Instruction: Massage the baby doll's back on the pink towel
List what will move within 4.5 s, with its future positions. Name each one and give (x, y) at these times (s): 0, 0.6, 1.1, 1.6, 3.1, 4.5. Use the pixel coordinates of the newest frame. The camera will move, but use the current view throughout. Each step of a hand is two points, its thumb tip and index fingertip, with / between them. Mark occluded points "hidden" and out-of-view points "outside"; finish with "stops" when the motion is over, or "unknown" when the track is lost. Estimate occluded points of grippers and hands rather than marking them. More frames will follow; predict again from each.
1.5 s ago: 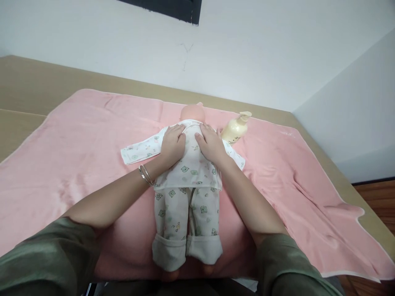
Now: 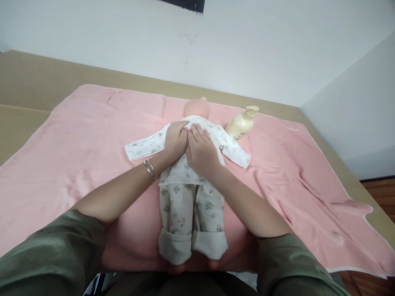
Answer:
left hand: (184, 128)/(191, 124) (194, 133)/(194, 123) (202, 146)/(201, 129) (191, 130)/(188, 121) (190, 129)/(189, 121) (196, 139)/(193, 126)
right hand: (187, 143)/(185, 129) (200, 132)/(202, 122) (204, 124)/(200, 116) (197, 134)/(194, 125) (197, 135)/(196, 125) (201, 128)/(204, 118)

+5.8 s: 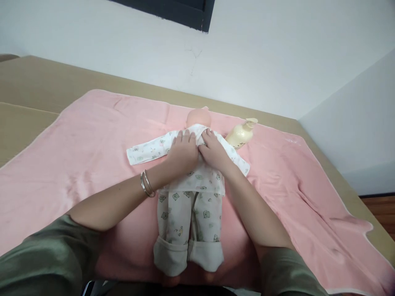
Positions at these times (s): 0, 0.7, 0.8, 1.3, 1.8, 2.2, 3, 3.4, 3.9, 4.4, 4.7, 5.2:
left hand: (195, 147)/(197, 138) (191, 137)/(191, 129) (191, 137)/(191, 129) (194, 140)/(194, 131) (193, 137)/(191, 128) (196, 144)/(192, 133) (197, 142)/(199, 143) (190, 133)/(192, 139) (194, 139)/(193, 132) (190, 137)/(193, 130) (185, 134)/(190, 129) (187, 135)/(191, 130)
right hand: (201, 143)/(198, 132) (199, 139)/(202, 128) (200, 137)/(205, 127) (199, 139)/(204, 128) (198, 144)/(201, 136) (205, 134)/(208, 128) (201, 138)/(205, 129) (196, 146)/(199, 134) (199, 141)/(204, 138) (200, 138)/(204, 128) (196, 143)/(198, 129) (199, 141)/(198, 127)

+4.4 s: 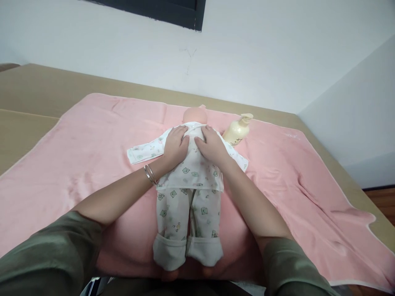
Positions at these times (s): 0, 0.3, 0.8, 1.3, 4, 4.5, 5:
left hand: (186, 135)/(190, 128) (181, 133)/(187, 128) (183, 133)/(188, 129) (185, 134)/(189, 129) (183, 134)/(188, 131) (183, 135)/(187, 129) (215, 97)/(223, 99)
right hand: (197, 136)/(200, 126) (193, 141)/(194, 127) (195, 139)/(194, 125) (190, 144)/(188, 132) unknown

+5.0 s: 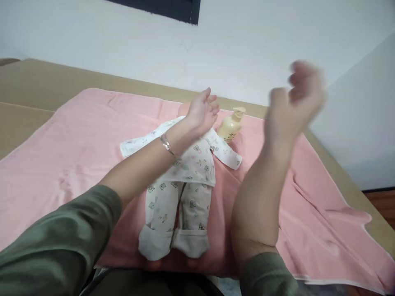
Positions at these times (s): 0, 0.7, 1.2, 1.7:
left hand: (207, 90)/(216, 93) (194, 98)/(202, 108) (173, 98)/(190, 105) (171, 99)/(186, 107)

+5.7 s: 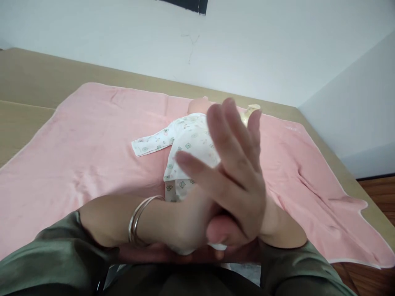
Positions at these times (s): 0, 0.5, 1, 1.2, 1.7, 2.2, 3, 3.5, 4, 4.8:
baby doll in white patterned pajamas: (188, 155) (188, 155) (188, 155) (188, 155) (197, 169) stops

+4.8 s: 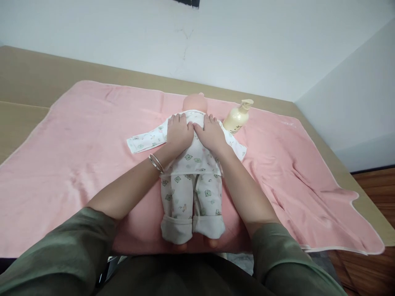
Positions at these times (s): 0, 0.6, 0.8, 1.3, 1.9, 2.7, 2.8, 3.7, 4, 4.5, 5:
left hand: (189, 121)/(188, 115) (192, 125)/(191, 123) (190, 124)/(191, 123) (190, 126)/(191, 128) (190, 128)/(190, 133) (190, 120)/(188, 117) stops
right hand: (194, 122)/(205, 114) (197, 122)/(202, 118) (198, 128)/(198, 128) (198, 121)/(200, 119) (199, 121)/(199, 128) (196, 120)/(201, 115) (196, 120)/(201, 115) (200, 122)/(200, 118) (199, 123)/(196, 122) (195, 127)/(192, 125) (198, 123)/(197, 114)

